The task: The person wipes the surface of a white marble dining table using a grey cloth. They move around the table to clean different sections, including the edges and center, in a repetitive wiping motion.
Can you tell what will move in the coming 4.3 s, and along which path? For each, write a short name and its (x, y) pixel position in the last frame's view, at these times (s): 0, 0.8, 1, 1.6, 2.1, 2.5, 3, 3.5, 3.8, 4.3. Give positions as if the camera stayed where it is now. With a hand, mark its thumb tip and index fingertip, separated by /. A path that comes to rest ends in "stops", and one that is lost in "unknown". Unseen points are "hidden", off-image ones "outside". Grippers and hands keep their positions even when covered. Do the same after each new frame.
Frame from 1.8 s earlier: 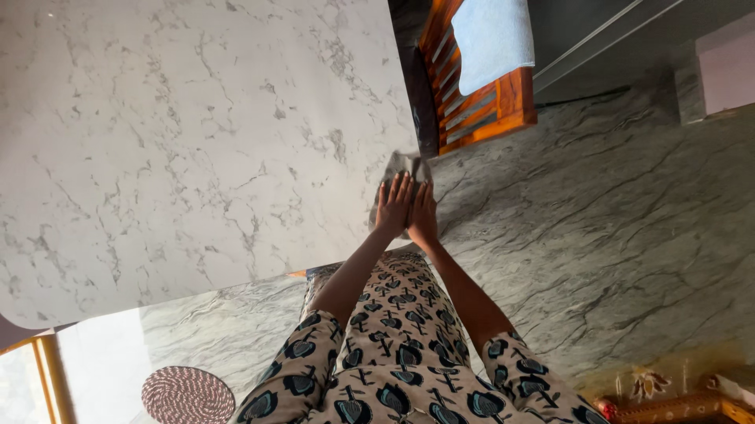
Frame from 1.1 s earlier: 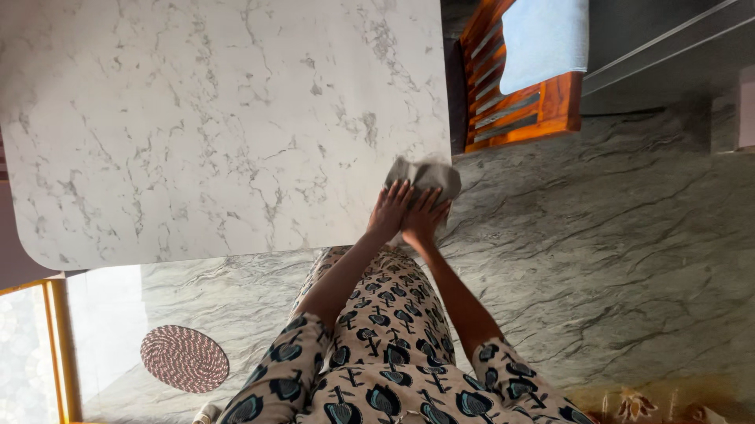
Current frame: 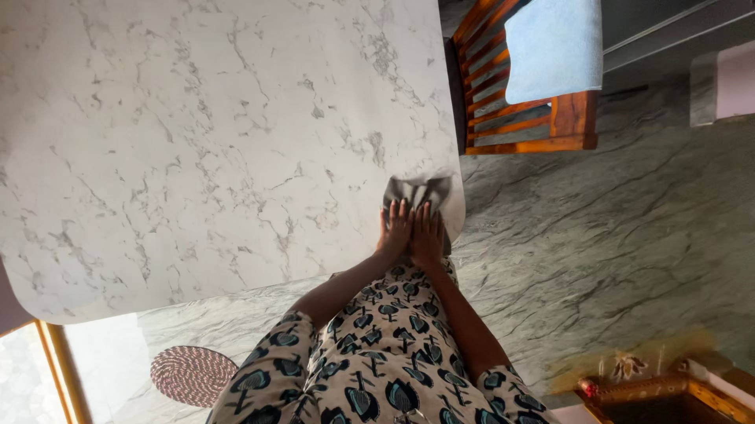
grey cloth: (416, 210) (444, 149) (469, 181) (496, 179) (465, 98) (451, 78) (466, 153) (489, 189) (490, 157) (470, 92)
left hand: (410, 226)/(414, 202) (463, 179)/(438, 149) (478, 200)/(464, 179) (513, 199)/(490, 179) (489, 112)/(459, 98) (474, 92)/(444, 81) (478, 167)/(454, 162) (511, 205)/(482, 201) (514, 171)/(486, 165) (487, 108)/(453, 93)
right hand: (401, 232)/(419, 204) (450, 173)/(449, 138) (478, 207)/(473, 174) (508, 200)/(495, 172) (483, 117)/(465, 82) (474, 95)/(448, 63) (477, 169)/(457, 150) (519, 209)/(485, 200) (526, 175)/(490, 162) (493, 115)/(464, 89)

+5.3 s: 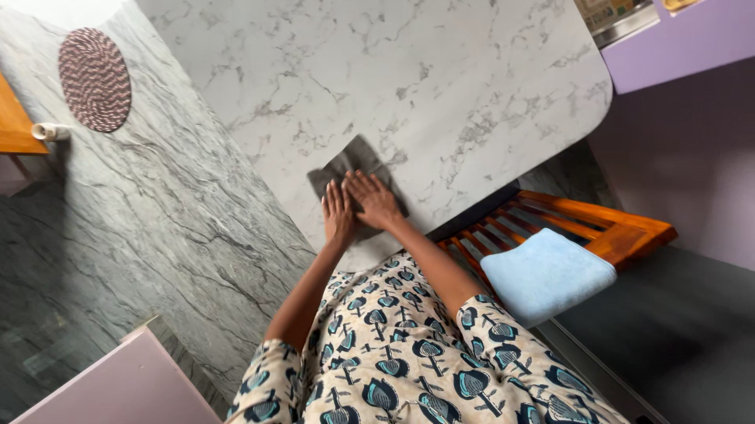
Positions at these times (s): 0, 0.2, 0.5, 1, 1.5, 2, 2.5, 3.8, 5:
grey cloth: (356, 186) (424, 171) (473, 191) (356, 251) (430, 226) (503, 183) (350, 246) (357, 240) (479, 226)
left hand: (354, 211)/(342, 179) (422, 209)/(416, 162) (466, 227)/(470, 188) (361, 307)/(340, 262) (439, 273)/(421, 226) (502, 224)/(505, 184) (362, 280)/(339, 253) (367, 277)/(351, 255) (460, 266)/(466, 244)
right hand: (354, 216)/(345, 179) (417, 198)/(423, 160) (457, 219)/(472, 181) (358, 297)/(342, 253) (434, 271)/(427, 222) (491, 217)/(508, 171) (353, 271)/(338, 241) (359, 264)/(347, 234) (459, 245)/(480, 217)

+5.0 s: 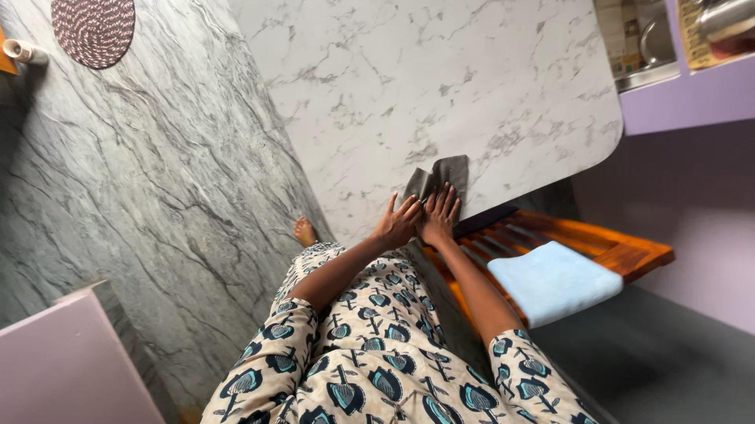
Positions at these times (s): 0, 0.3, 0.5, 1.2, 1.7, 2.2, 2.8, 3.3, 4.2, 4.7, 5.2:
grey cloth: (436, 192) (415, 196) (395, 189) (391, 186) (326, 107) (382, 188) (381, 223) (378, 197) (438, 206) (404, 182) (380, 156)
left hand: (414, 230)/(422, 208) (389, 223)/(394, 208) (377, 201)/(379, 185) (366, 192)/(382, 173) (299, 113)/(317, 92) (363, 198)/(387, 183) (342, 229)/(379, 216) (347, 198)/(374, 195) (409, 219)/(444, 212) (366, 193)/(397, 177) (348, 176)/(377, 150)
right hand: (416, 211)/(438, 183) (391, 213)/(416, 189) (370, 207)/(398, 186) (362, 193)/(386, 184) (297, 116)/(323, 100) (363, 196)/(384, 191) (361, 220)/(385, 230) (351, 199)/(379, 202) (412, 207)/(448, 213) (373, 178)/(409, 183) (357, 166)/(382, 159)

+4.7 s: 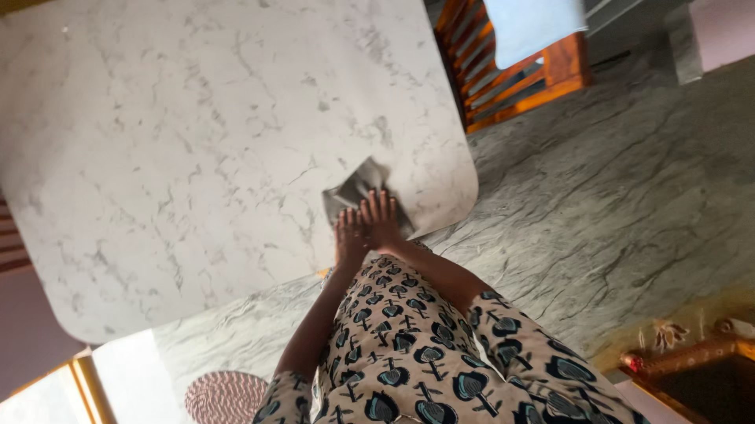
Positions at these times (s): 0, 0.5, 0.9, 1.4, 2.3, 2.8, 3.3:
grey cloth: (365, 203) (332, 228) (411, 202) (420, 177) (426, 205) (399, 135) (410, 186)
left hand: (374, 241)/(358, 210) (353, 258)/(327, 229) (419, 231)/(413, 200) (420, 195)/(421, 169) (422, 239)/(424, 211) (411, 170)/(399, 130) (415, 220)/(406, 186)
right hand: (352, 238)/(364, 199) (335, 254)/(333, 228) (412, 231)/(423, 203) (413, 198)/(435, 161) (417, 238)/(438, 207) (399, 171)/(411, 126) (405, 211)/(418, 179)

